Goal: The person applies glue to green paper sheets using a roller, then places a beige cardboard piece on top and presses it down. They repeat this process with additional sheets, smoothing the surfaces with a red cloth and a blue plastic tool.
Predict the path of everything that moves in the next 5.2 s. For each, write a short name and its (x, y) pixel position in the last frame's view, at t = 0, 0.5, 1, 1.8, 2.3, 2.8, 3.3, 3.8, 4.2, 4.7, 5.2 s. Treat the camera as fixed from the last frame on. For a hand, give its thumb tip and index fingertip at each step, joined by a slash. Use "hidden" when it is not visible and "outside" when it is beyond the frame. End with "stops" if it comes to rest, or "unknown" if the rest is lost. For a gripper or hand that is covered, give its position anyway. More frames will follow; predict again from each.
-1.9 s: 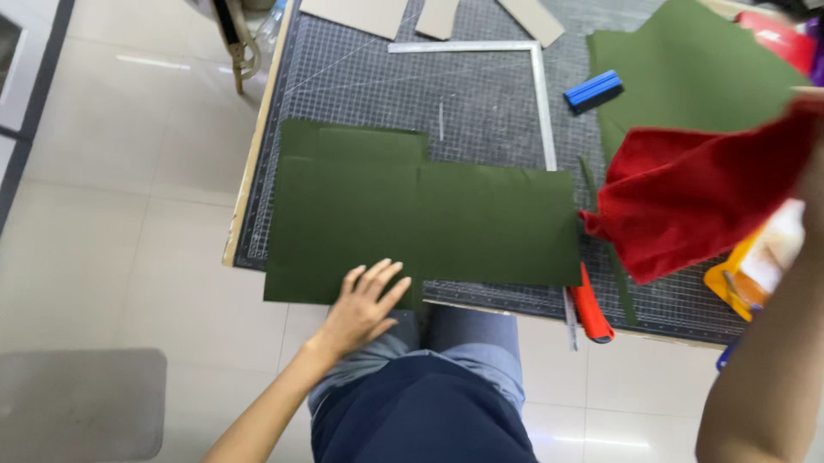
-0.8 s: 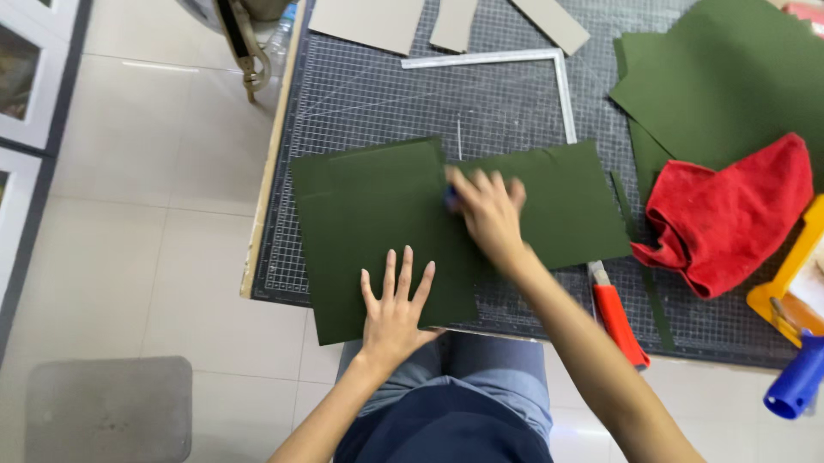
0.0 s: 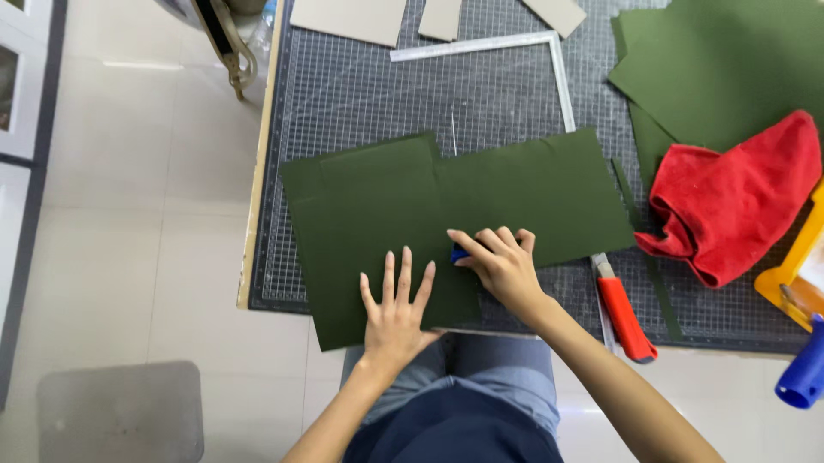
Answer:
blue plastic squeegee: (461, 255) (467, 242) (478, 215) (510, 282) (460, 166) (454, 161) (443, 166) (436, 166) (377, 173) (368, 202) (425, 183)
green paper with glued cardboard panels: (397, 229) (399, 239) (402, 239) (397, 230) (406, 237) (402, 232) (403, 234) (403, 234) (401, 247) (402, 236) (409, 239)
left hand: (450, 332)/(432, 264) (450, 333)/(432, 264) (470, 259)/(454, 212) (470, 253)/(453, 203) (448, 245)/(433, 204) (434, 240)/(426, 203) (431, 241)/(421, 204) (416, 241)/(408, 206) (370, 258)/(338, 238) (348, 236)/(328, 208) (369, 248)/(321, 189)
right hand: (460, 248)/(453, 218) (470, 235)/(461, 206) (474, 217)/(479, 189) (501, 284)/(509, 254) (469, 178)/(465, 159) (468, 175)/(460, 151) (456, 181)/(448, 157) (449, 185)/(437, 157) (398, 186)/(384, 172) (390, 191)/(382, 170) (402, 188)/(416, 169)

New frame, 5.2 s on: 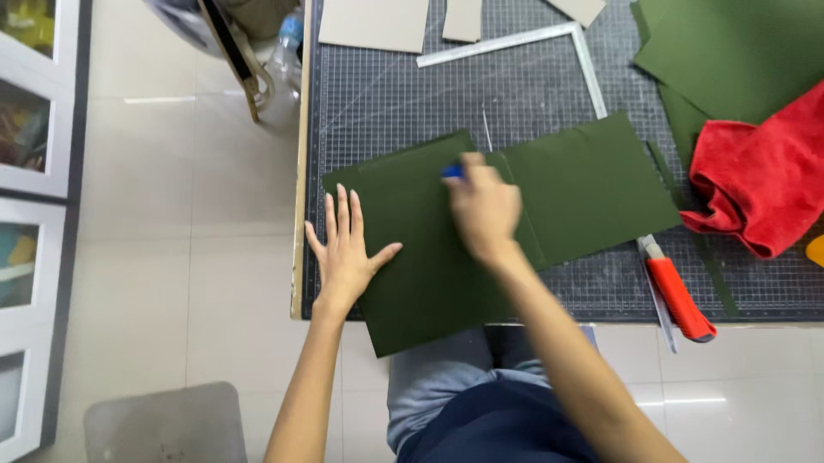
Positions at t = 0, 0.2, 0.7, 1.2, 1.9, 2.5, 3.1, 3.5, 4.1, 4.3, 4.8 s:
blue plastic squeegee: (453, 174) (384, 195) (437, 176) (504, 270) (486, 150) (478, 150) (482, 153) (555, 258) (531, 263) (540, 275) (502, 261)
left hand: (399, 244)/(348, 190) (397, 243)/(349, 188) (378, 223)/(350, 186) (381, 212)/(345, 184) (511, 230)/(481, 187) (512, 225)/(481, 182) (496, 218)/(472, 183) (490, 218)/(477, 185) (488, 219)/(476, 186) (488, 216)/(475, 185) (454, 215)/(451, 187)
right hand: (430, 181)/(442, 161) (408, 185)/(421, 165) (427, 179)/(441, 156) (498, 276)/(511, 249) (495, 160)/(484, 138) (484, 152)/(472, 132) (503, 162)/(485, 146) (561, 289)/(534, 261) (532, 285)/(511, 262) (541, 293)/(518, 273) (509, 248)/(490, 230)

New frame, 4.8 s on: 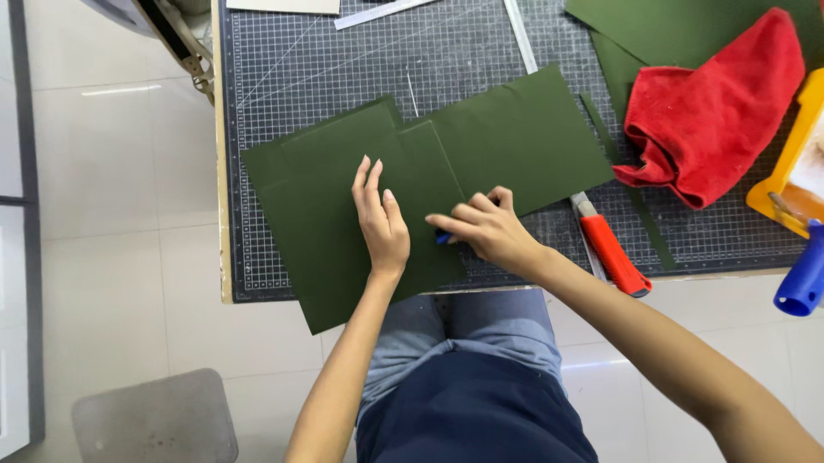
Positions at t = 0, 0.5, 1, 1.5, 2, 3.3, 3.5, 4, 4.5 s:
blue plastic squeegee: (444, 237) (441, 226) (450, 220) (472, 138) (480, 159) (432, 108) (460, 195) (464, 225) (713, 159)
green paper with glued cardboard panels: (368, 206) (370, 200) (371, 203) (399, 210) (400, 206) (388, 188) (388, 184) (394, 184) (398, 195)
left hand: (386, 193)/(380, 163) (388, 193)/(380, 165) (385, 193)/(376, 166) (402, 205)/(397, 177) (467, 275)/(430, 212) (471, 228)/(420, 180) (474, 233)/(415, 183) (442, 223)/(410, 187) (313, 213)/(280, 206)
right hand: (452, 223)/(428, 205) (440, 214)/(422, 187) (453, 212)/(438, 185) (480, 155)/(477, 118) (488, 172)/(481, 139) (448, 123)/(434, 96) (469, 188)/(452, 168) (475, 227)/(457, 206) (662, 205)/(711, 169)

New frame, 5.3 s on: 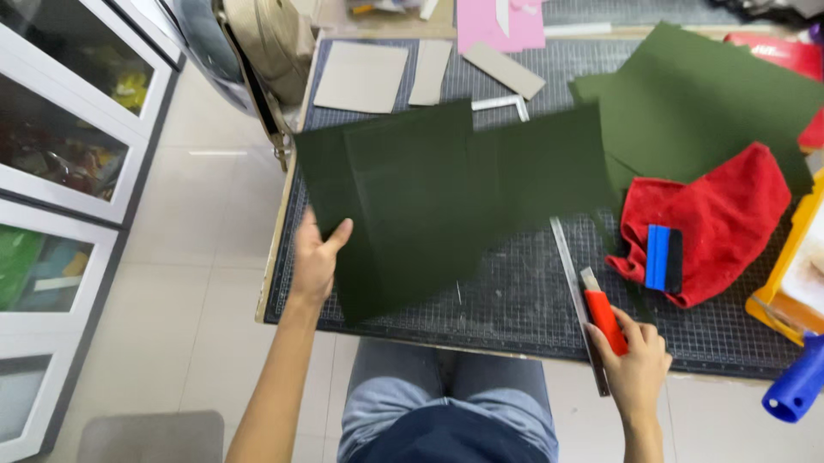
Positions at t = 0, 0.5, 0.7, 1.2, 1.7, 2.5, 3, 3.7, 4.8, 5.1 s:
green paper with glued cardboard panels: (412, 203) (415, 263) (412, 260) (407, 259) (410, 259) (410, 263) (409, 264) (406, 263) (409, 273) (425, 276)
red utility knife: (603, 315) (604, 304) (603, 302) (612, 292) (635, 337) (616, 316) (562, 358) (487, 180) (623, 245) (615, 249)
metal L-square ruler: (525, 116) (525, 116) (525, 116) (525, 116) (534, 124) (481, 133) (465, 153) (459, 155) (467, 154) (467, 154)
left hand: (349, 221)/(342, 192) (341, 295)/(371, 291) (332, 298)/(363, 282) (431, 314)/(430, 286) (472, 334)/(482, 296) (472, 269)/(472, 242) (505, 229)/(489, 189) (498, 260)/(473, 192) (365, 269)/(335, 247) (376, 278)/(357, 263)
right hand: (588, 326)/(612, 307) (592, 317)/(615, 300) (592, 315)/(615, 298) (600, 305)/(625, 296) (601, 348)/(631, 343) (593, 328)/(616, 322) (551, 369)/(563, 362) (493, 205)/(493, 176) (593, 278)/(617, 248) (491, 283)/(504, 258)

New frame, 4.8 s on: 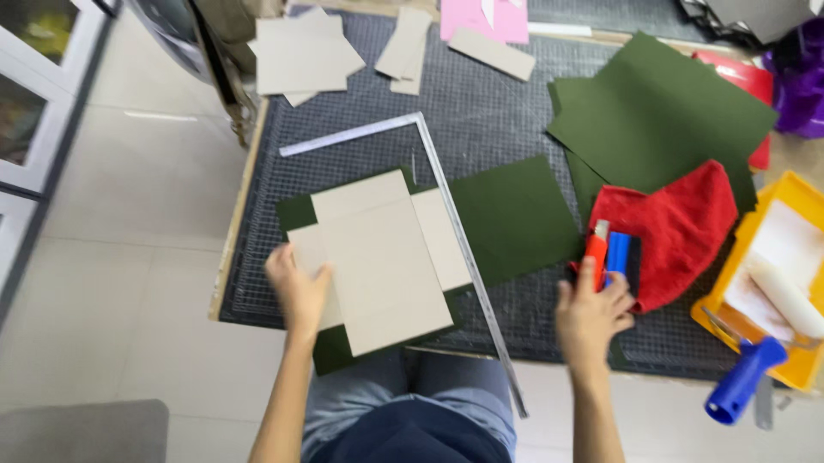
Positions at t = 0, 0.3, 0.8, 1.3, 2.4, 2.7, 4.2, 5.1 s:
green paper with glued cardboard panels: (380, 273) (396, 274) (392, 272) (412, 285) (415, 277) (419, 275) (592, 29) (592, 29)
red utility knife: (595, 257) (571, 265) stops
green paper sheet: (657, 113) (657, 113) (657, 113) (657, 113) (657, 113) (657, 113) (823, 85) (374, 248)
left hand: (334, 266)/(304, 241) (345, 275)/(325, 259) (339, 274)/(329, 258) (378, 378)/(384, 374) (320, 266)/(380, 260) (318, 260)/(381, 248) (307, 294)/(333, 279) (323, 297)/(306, 290)
right hand: (559, 286)/(583, 258) (462, 286)/(476, 262) (471, 296)/(475, 273) (602, 227)/(550, 223) (499, 296)/(497, 279) (495, 297)/(496, 280) outside (486, 269)/(482, 246)

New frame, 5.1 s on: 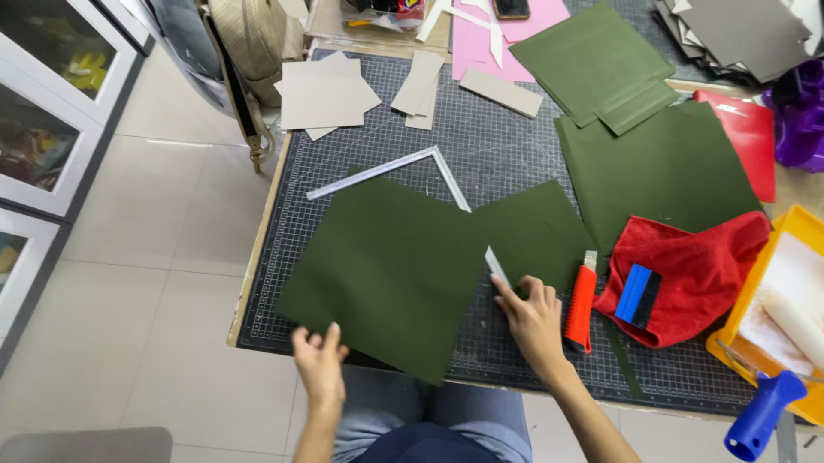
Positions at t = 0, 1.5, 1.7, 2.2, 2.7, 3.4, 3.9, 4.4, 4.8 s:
metal L-square ruler: (457, 190) (572, 169) stops
green paper sheet: (384, 277) (417, 290) stops
beige cardboard square: (322, 94) (322, 94) (329, 91) (338, 94) (334, 93) (362, 133) (413, 291) (410, 285) (410, 285)
beige cardboard strip: (417, 84) (417, 84) (417, 84) (421, 75) (463, 131) (544, 310) (490, 307) (411, 334) (352, 290)
beige cardboard strip: hidden hidden hidden hidden (473, 135) (557, 315) (495, 308) (426, 331) (481, 244)
left hand: (336, 326)/(318, 319) (309, 114)/(281, 111) (313, 125)/(289, 121) (304, 128)/(297, 125) (346, 126)/(316, 102) (334, 146)/(328, 144) (396, 306)/(372, 276) (408, 350)/(412, 317) (348, 297)/(358, 297)
right hand: (500, 300)/(496, 276) (500, 243)/(524, 225) (447, 186)/(464, 163) (410, 105)/(430, 84) (474, 161)/(462, 158) (538, 341)/(529, 301) (492, 348)/(486, 312) (428, 379)/(422, 342) (480, 284)/(470, 276)

